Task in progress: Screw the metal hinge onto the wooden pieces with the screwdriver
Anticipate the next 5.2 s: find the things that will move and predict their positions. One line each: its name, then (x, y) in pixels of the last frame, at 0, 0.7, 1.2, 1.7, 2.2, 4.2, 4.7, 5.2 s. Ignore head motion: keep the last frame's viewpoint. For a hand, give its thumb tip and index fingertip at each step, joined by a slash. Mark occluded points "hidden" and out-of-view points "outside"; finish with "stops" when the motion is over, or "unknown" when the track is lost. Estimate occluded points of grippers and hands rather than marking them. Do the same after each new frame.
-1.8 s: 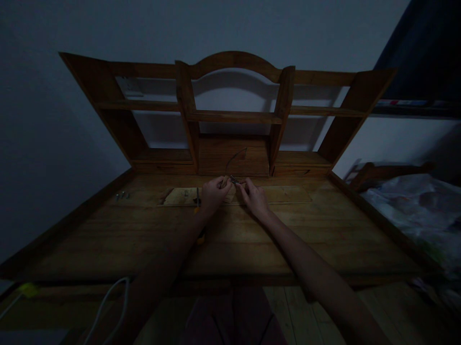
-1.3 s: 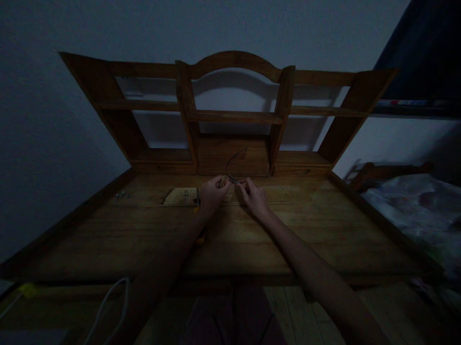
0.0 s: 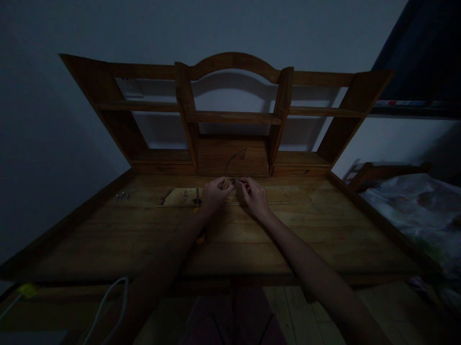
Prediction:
metal hinge: (233, 182) (234, 182) (235, 182) (235, 182) (234, 182) (223, 182) (224, 174) (220, 173)
left hand: (232, 185)/(228, 188) (232, 187)/(230, 187) (234, 188)/(232, 185) (236, 188)/(233, 184) (235, 189)/(233, 184) (222, 182)/(224, 177) (224, 180)/(225, 173) (215, 174)/(214, 174)
right hand: (241, 184)/(238, 182) (243, 184)/(239, 182) (243, 184)/(239, 183) (242, 185)/(237, 183) (240, 186)/(235, 184) (117, 204)/(116, 202) (225, 171)/(225, 165) (219, 186)/(221, 185)

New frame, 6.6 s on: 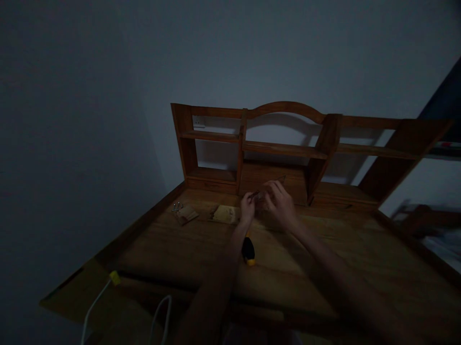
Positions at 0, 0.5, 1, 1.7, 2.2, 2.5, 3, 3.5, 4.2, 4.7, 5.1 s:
metal hinge: (256, 195) (275, 205) (277, 211) (275, 207) (279, 208) (278, 207) (280, 209) (278, 211) (276, 210) (277, 210) (282, 209)
right hand: (266, 195)/(261, 187) (288, 212)/(284, 208) (284, 215)/(279, 212) (285, 214)/(279, 207) (286, 213)/(280, 206) (286, 213)/(280, 207) (285, 214)/(281, 214) (282, 216)/(280, 216) (281, 215)/(279, 215) (281, 215)/(280, 217) (290, 211)/(287, 211)

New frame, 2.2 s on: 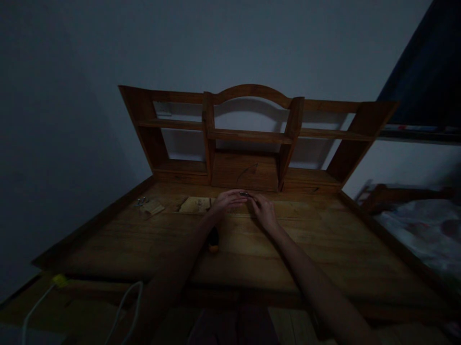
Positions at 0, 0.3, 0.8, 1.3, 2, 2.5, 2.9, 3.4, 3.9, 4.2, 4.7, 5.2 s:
right hand: (251, 199)/(246, 193) (251, 199)/(247, 194) (251, 200)/(249, 201) (249, 203)/(248, 203) (247, 202)/(246, 202) (247, 202)/(247, 204) (255, 197)/(253, 197) (255, 197)/(253, 197) (247, 204)/(248, 204) stops

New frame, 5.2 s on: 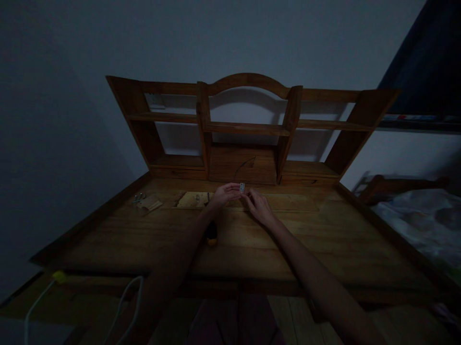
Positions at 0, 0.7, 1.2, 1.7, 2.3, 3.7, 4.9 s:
metal hinge: (242, 189) (232, 180) (133, 200) (125, 207) (126, 217) stops
left hand: (243, 194)/(240, 187) (234, 178)/(229, 177) (139, 199)/(135, 201) (136, 203)/(134, 205) (215, 184)/(209, 192) (218, 189)/(217, 196) (219, 189)/(217, 196)

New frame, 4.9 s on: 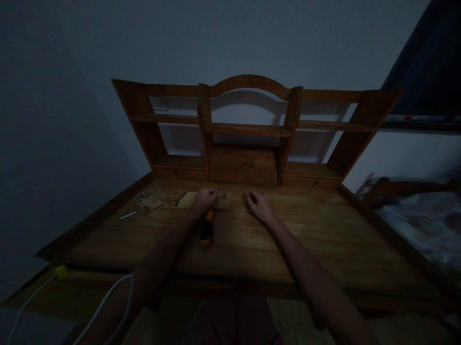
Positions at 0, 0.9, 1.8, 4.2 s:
yellow and black screwdriver: (207, 227) (207, 227) (207, 227) (260, 229)
right hand: (247, 196)/(245, 198) (248, 197)/(246, 198) (247, 198)/(245, 199) (257, 211)/(262, 218)

